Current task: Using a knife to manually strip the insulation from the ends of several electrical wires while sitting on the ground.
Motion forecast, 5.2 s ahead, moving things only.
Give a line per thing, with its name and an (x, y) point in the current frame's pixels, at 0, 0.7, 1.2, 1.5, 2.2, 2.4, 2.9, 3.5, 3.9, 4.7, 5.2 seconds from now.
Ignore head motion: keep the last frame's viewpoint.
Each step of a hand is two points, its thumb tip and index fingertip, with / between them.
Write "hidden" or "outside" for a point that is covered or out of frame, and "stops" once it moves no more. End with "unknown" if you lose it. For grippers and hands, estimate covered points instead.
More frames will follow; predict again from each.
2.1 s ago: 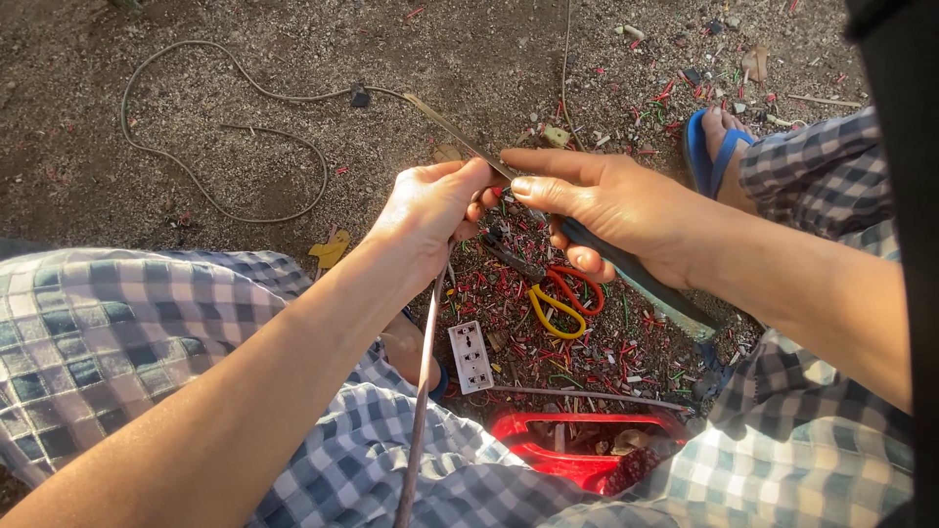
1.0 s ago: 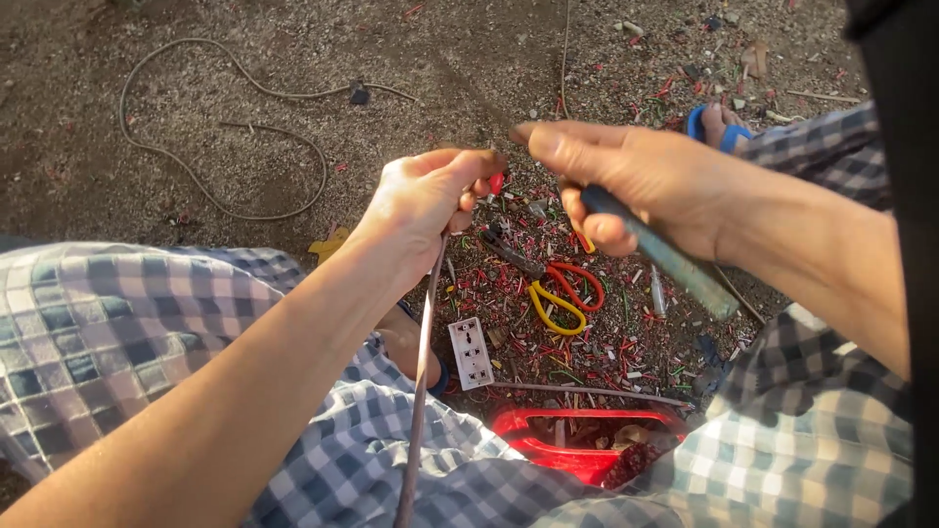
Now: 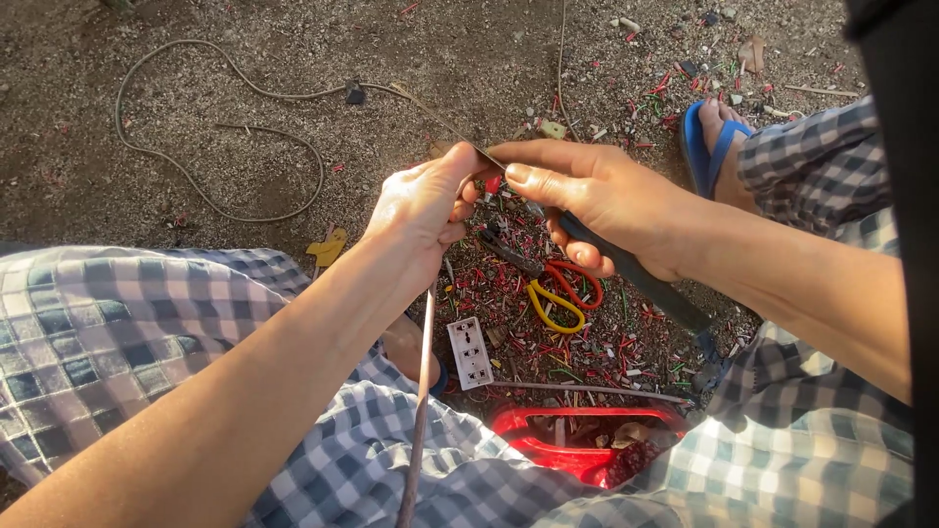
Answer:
knife with blue handle: (562, 217) (564, 216) (601, 159) (593, 166) (588, 173) (586, 174) (586, 175) (587, 168) (591, 160) (602, 167) (604, 168)
thick grey electrical cable: (425, 348) (428, 343) (437, 334) (439, 336) (430, 332) (427, 331) (420, 331) (427, 329) (432, 326) stops
left hand: (471, 154)/(481, 171) (474, 152)/(486, 176) (456, 160)/(497, 165) (481, 157)/(507, 168) (496, 153)/(514, 170) (497, 150)/(513, 171) (491, 155)/(506, 175) (493, 158)/(509, 174) (494, 144)/(519, 166) stops
right hand: (522, 181)/(491, 157) (522, 176)/(493, 158) (577, 101)/(558, 126) (563, 113)/(526, 141) (560, 112)/(509, 146) (557, 112)/(517, 145) (554, 121)/(522, 151) (562, 106)/(499, 133) (565, 96)/(508, 138) (562, 94)/(590, 149) (562, 95)/(581, 148)

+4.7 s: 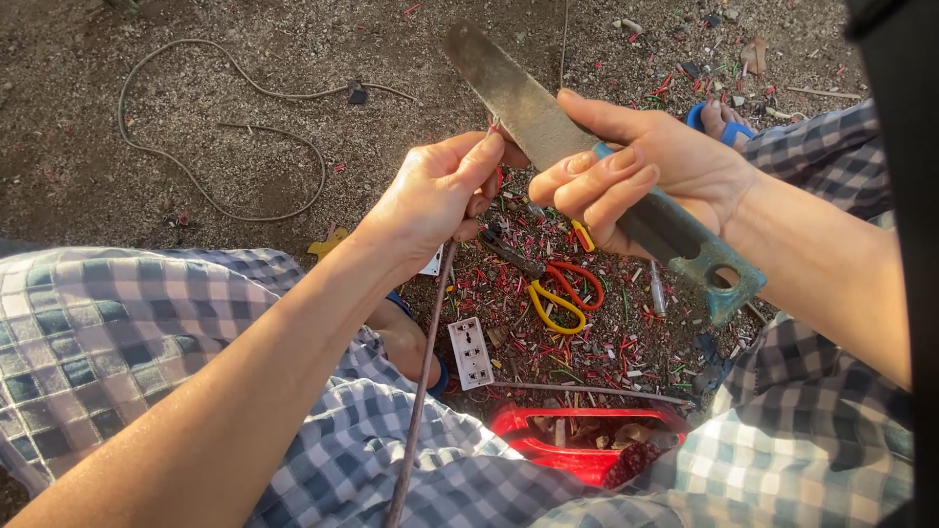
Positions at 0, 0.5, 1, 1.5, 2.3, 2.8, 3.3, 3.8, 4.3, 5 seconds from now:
knife with blue handle: (602, 169) (604, 170) (602, 174) (601, 178) (604, 155) (598, 162) (591, 165) (584, 171) (588, 173) (563, 174)
thick grey electrical cable: (434, 323) (432, 324) (427, 326) (421, 326) (413, 318) (409, 319) (413, 316) (412, 320) (379, 311) (400, 319)
left hand: (498, 136)/(526, 167) (496, 140)/(524, 167) (497, 142)/(522, 177) (494, 150)/(509, 184) (476, 127)/(495, 162) (462, 128)/(468, 156) (453, 125)/(450, 157) (457, 129)/(455, 163) (454, 128)/(473, 168) (443, 129)/(447, 170)
right hand: (561, 95)/(590, 150) (562, 97)/(581, 149) (555, 105)/(587, 154) (553, 116)/(586, 160) (577, 85)/(512, 119) (579, 99)/(524, 142) (574, 98)/(535, 150) (564, 116)/(560, 175) (579, 115)/(609, 188) (558, 161)/(472, 122)

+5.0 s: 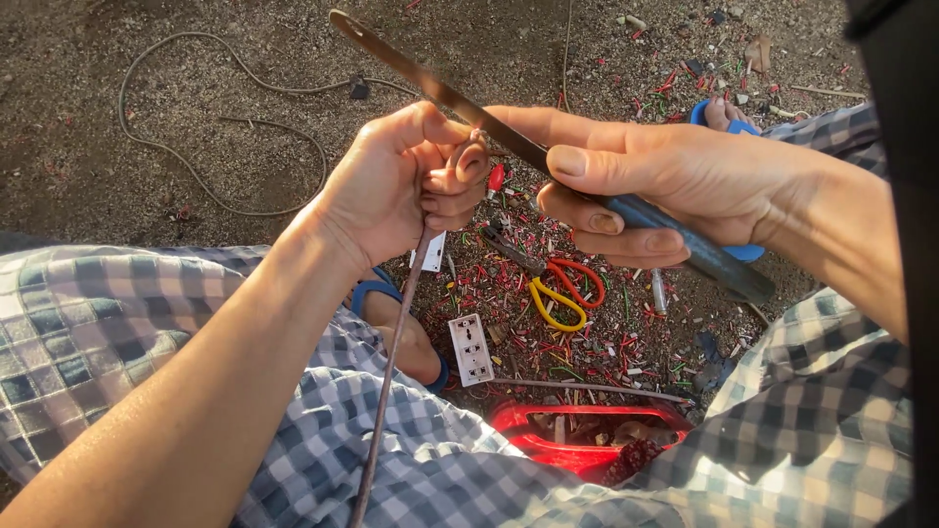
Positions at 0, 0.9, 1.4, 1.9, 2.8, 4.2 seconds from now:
knife with blue handle: (565, 172) (567, 214) (558, 210) (599, 156) (617, 167) (590, 191)
thick grey electrical cable: (402, 317) (440, 330) (449, 334) (423, 315) (411, 313) (403, 326)
left hand: (444, 126)/(449, 168) (461, 147)/(443, 184) (468, 149)/(442, 186) (465, 117)/(486, 145) (487, 131)/(494, 143) (490, 166)/(488, 180)
right hand: (560, 158)/(474, 119) (522, 178)/(472, 151) (517, 174)/(483, 151) (572, 94)/(519, 128) (566, 81)/(603, 134) (546, 124)/(590, 181)

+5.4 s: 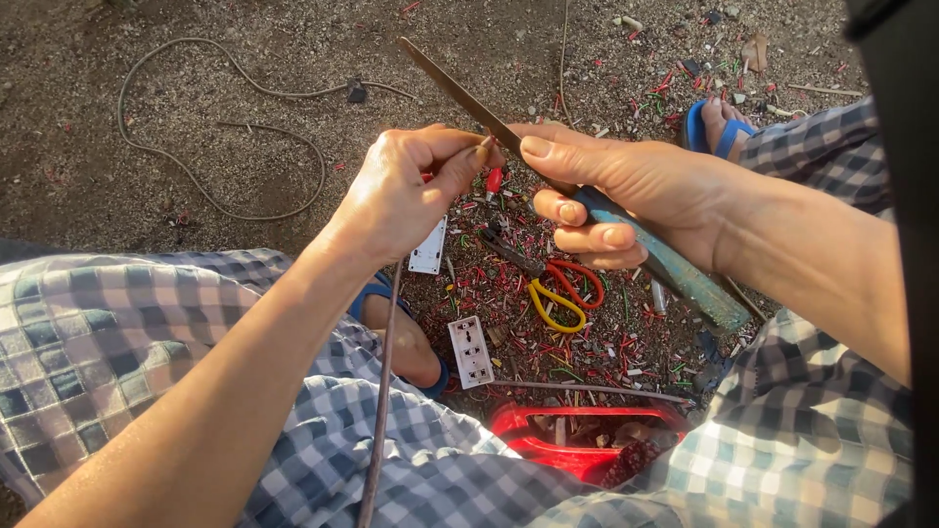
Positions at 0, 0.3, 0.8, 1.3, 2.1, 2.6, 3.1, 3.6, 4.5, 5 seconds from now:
knife with blue handle: (581, 192) (582, 186) (588, 193) (623, 147) (597, 140) (585, 161) (648, 160) (615, 136) (593, 157) (596, 170)
thick grey electrical cable: (392, 320) (381, 320) (378, 331) (370, 324) (399, 321) (398, 329) (397, 329) (426, 331) (434, 338) (436, 339)
left hand: (482, 160)/(495, 160) (481, 166)/(490, 167) (491, 189)/(489, 192) (482, 176)/(490, 173) (498, 178)/(509, 191) (504, 192)/(516, 200) (501, 184)/(510, 201) (501, 160)/(525, 188) (520, 174)/(539, 205) (524, 173)/(546, 201)
right hand: (535, 150)/(490, 139) (542, 136)/(535, 161) (538, 151)/(577, 199) (582, 107)/(588, 133) (549, 151)/(535, 146) (538, 182)/(541, 179) (612, 150)/(598, 156) (558, 137)/(558, 161) (541, 140)/(543, 181) (540, 161)/(557, 177)

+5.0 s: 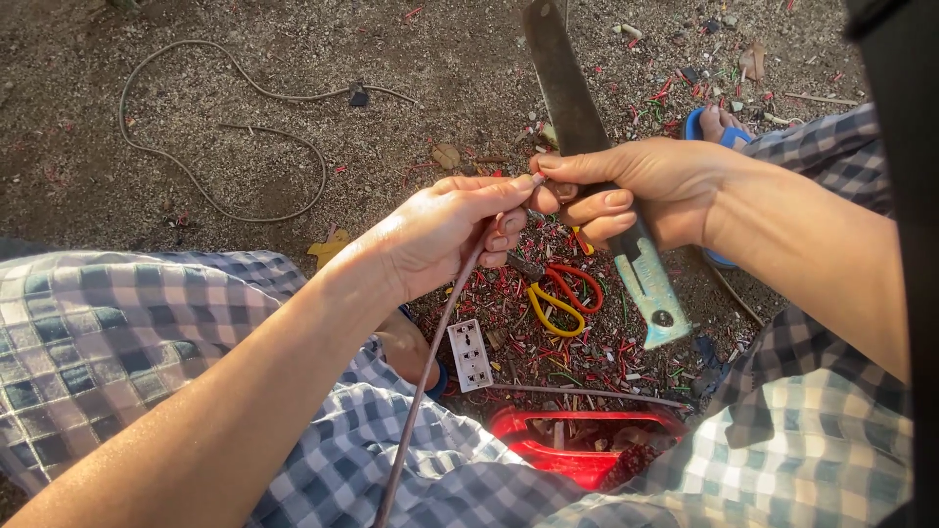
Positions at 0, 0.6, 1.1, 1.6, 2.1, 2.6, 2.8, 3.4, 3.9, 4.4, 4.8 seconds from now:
knife with blue handle: (596, 173) (595, 181) (591, 164) (595, 191) (556, 239) (554, 248) (555, 250) (559, 258) (560, 258) (555, 256) (556, 251)
left hand: (525, 176)/(546, 203) (497, 159)/(517, 180) (505, 159)/(527, 184) (495, 171)/(519, 187) (485, 196)/(503, 208) (495, 191)/(502, 214) (491, 198)/(500, 217) (490, 203)/(511, 216) (490, 202)/(504, 218) (480, 206)/(501, 210) (484, 163)/(498, 208)
right hand: (540, 164)/(557, 180) (545, 145)/(542, 156) (529, 152)/(529, 162) (540, 150)/(535, 178) (518, 222)/(521, 182) (514, 221)/(499, 190) (514, 221)/(498, 199) (505, 216)/(515, 203) (506, 216)/(514, 204) (505, 216)/(510, 195) (503, 205)/(511, 189)

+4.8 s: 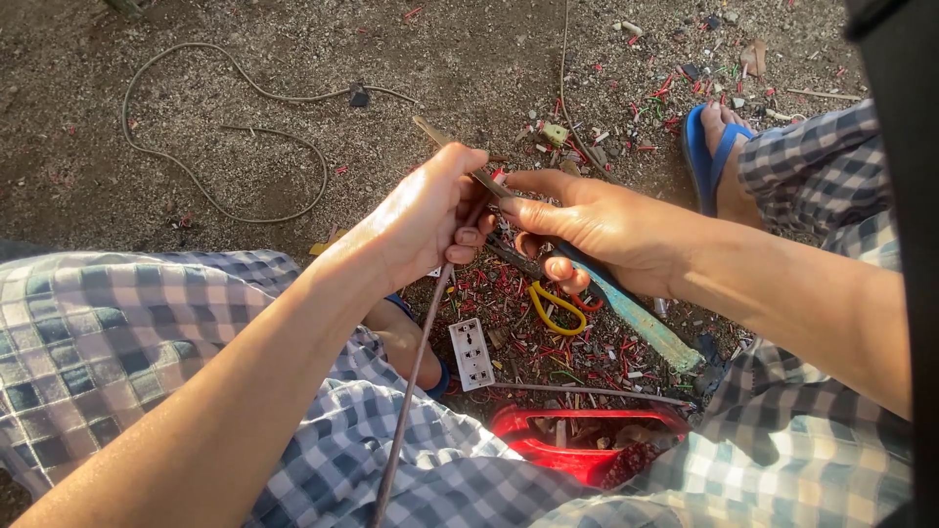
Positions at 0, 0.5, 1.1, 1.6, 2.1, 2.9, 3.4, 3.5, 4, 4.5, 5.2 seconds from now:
knife with blue handle: (558, 245) (556, 247) (554, 245) (554, 242) (558, 240) (603, 215) (568, 241) stops
thick grey electrical cable: (423, 345) (406, 345) (406, 343) (403, 343) (403, 343) (409, 334) (409, 336) (411, 336) (406, 337) stops
left hand: (485, 157)/(499, 201) (478, 150)/(499, 208) (477, 150)/(495, 206) (476, 151)/(493, 204) (482, 150)/(497, 205) (477, 162)/(509, 184) (483, 170)/(508, 193) (481, 170)/(506, 194) (475, 182)/(477, 195) (477, 190)/(481, 207) (486, 188)/(488, 214)
right hand: (504, 198)/(512, 183) (502, 196)/(504, 173) (504, 200)/(505, 173) (508, 199)/(503, 172) (512, 197)/(508, 172) (571, 144)/(572, 171) (525, 184)/(505, 175) (523, 184)/(502, 170) (520, 197)/(500, 178) (520, 196)/(498, 176) (520, 187)/(509, 181)

